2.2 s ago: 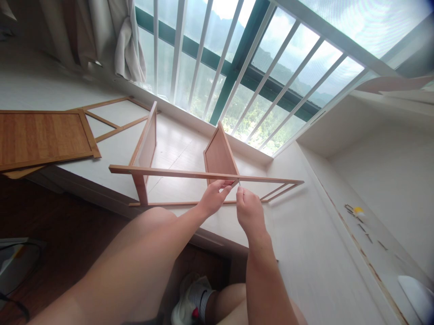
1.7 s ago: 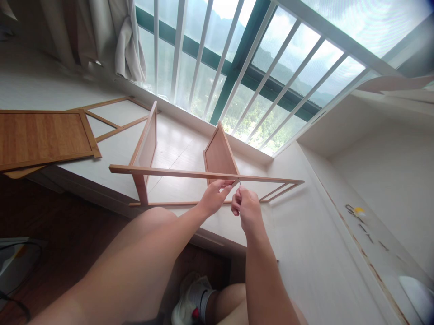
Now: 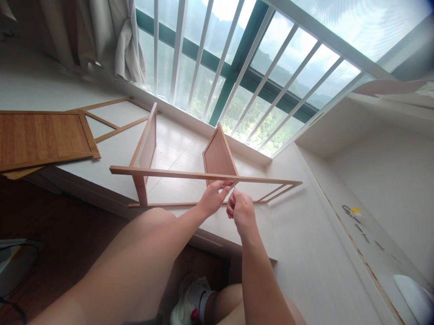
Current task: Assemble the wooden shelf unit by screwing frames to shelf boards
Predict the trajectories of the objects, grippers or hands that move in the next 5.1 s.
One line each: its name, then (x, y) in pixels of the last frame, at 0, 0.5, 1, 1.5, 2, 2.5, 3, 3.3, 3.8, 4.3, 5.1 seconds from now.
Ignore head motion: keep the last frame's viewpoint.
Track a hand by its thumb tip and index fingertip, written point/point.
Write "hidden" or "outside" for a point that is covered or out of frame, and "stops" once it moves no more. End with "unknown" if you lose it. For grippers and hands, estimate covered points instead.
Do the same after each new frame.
right hand: (235, 190)/(236, 205) (240, 188)/(238, 205) (239, 188)/(237, 204) (238, 190)/(236, 203) (238, 188)/(241, 202) (240, 188)/(242, 201) (240, 187)/(240, 201) (239, 189)/(238, 203) (240, 188)/(242, 201) (240, 189)/(240, 205) (265, 200)/(254, 188)

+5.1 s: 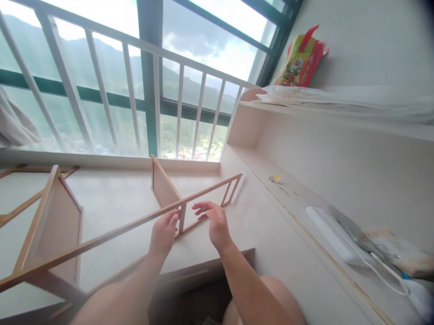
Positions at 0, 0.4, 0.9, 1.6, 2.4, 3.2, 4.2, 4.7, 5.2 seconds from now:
small metal screw: (281, 189) (281, 189) hidden hidden (226, 214) (191, 238) (187, 237) stops
left hand: (178, 214)/(182, 212) (178, 216)/(181, 214) (171, 219)/(176, 217) (164, 218)/(170, 215) (171, 243)/(175, 237) (173, 240)/(181, 232) (183, 227)/(177, 234) stops
right hand: (208, 213)/(195, 207) (232, 210)/(224, 209) (283, 183)/(280, 179) (282, 190)/(282, 190) (224, 218)/(224, 219) (193, 242)/(190, 242) (188, 241)/(185, 242) stops

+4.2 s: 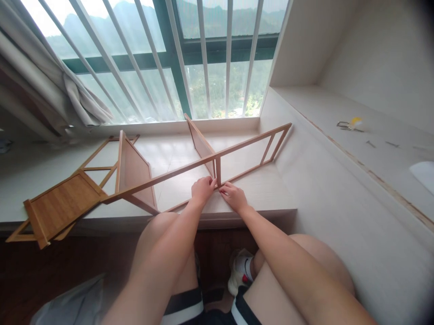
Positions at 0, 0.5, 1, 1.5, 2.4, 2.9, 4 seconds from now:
small metal screw: (220, 189) (219, 189) (219, 189) (219, 190) (214, 195) (211, 199) (209, 201)
left hand: (216, 180)/(212, 185) (216, 179)/(211, 184) (215, 180)/(212, 183) (215, 180)/(213, 184) (212, 186)/(210, 190) (211, 190)/(210, 195) (211, 190)/(209, 194)
right hand: (222, 192)/(219, 193) (222, 192)/(219, 193) (222, 191)/(220, 192) (221, 190)/(221, 191) (218, 197)/(218, 197) (217, 201)/(217, 201) (214, 200)/(216, 201)

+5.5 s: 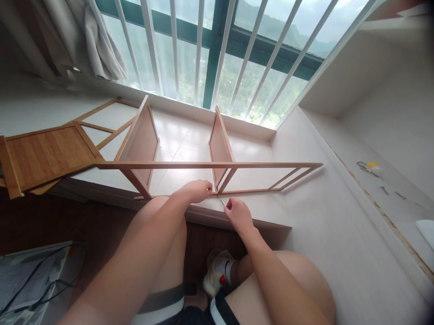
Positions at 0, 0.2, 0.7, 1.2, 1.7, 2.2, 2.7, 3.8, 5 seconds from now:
left hand: (211, 193)/(210, 196) (210, 194)/(208, 198) (211, 200)/(207, 204) (212, 201)/(207, 204) (213, 191)/(211, 193) (216, 192)/(213, 193) (216, 193)/(213, 193) (216, 193)/(213, 193) (219, 187)/(215, 189)
right hand: (228, 208)/(228, 209) (225, 207)/(226, 210) (223, 206)/(224, 209) (223, 206)/(224, 209) (222, 205)/(223, 207) stops

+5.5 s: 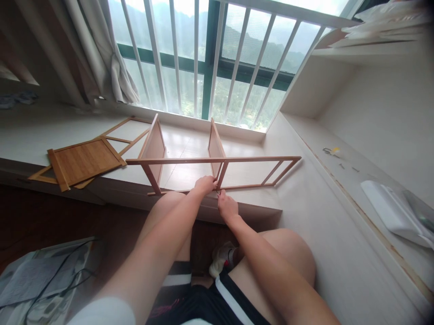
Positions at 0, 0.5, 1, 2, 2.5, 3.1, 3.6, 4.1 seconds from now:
left hand: (217, 183)/(215, 185) (215, 186)/(212, 189) (216, 188)/(207, 191) stops
right hand: (220, 196)/(222, 197) (222, 199)/(222, 203) (220, 201)/(219, 205) (218, 201)/(217, 205) stops

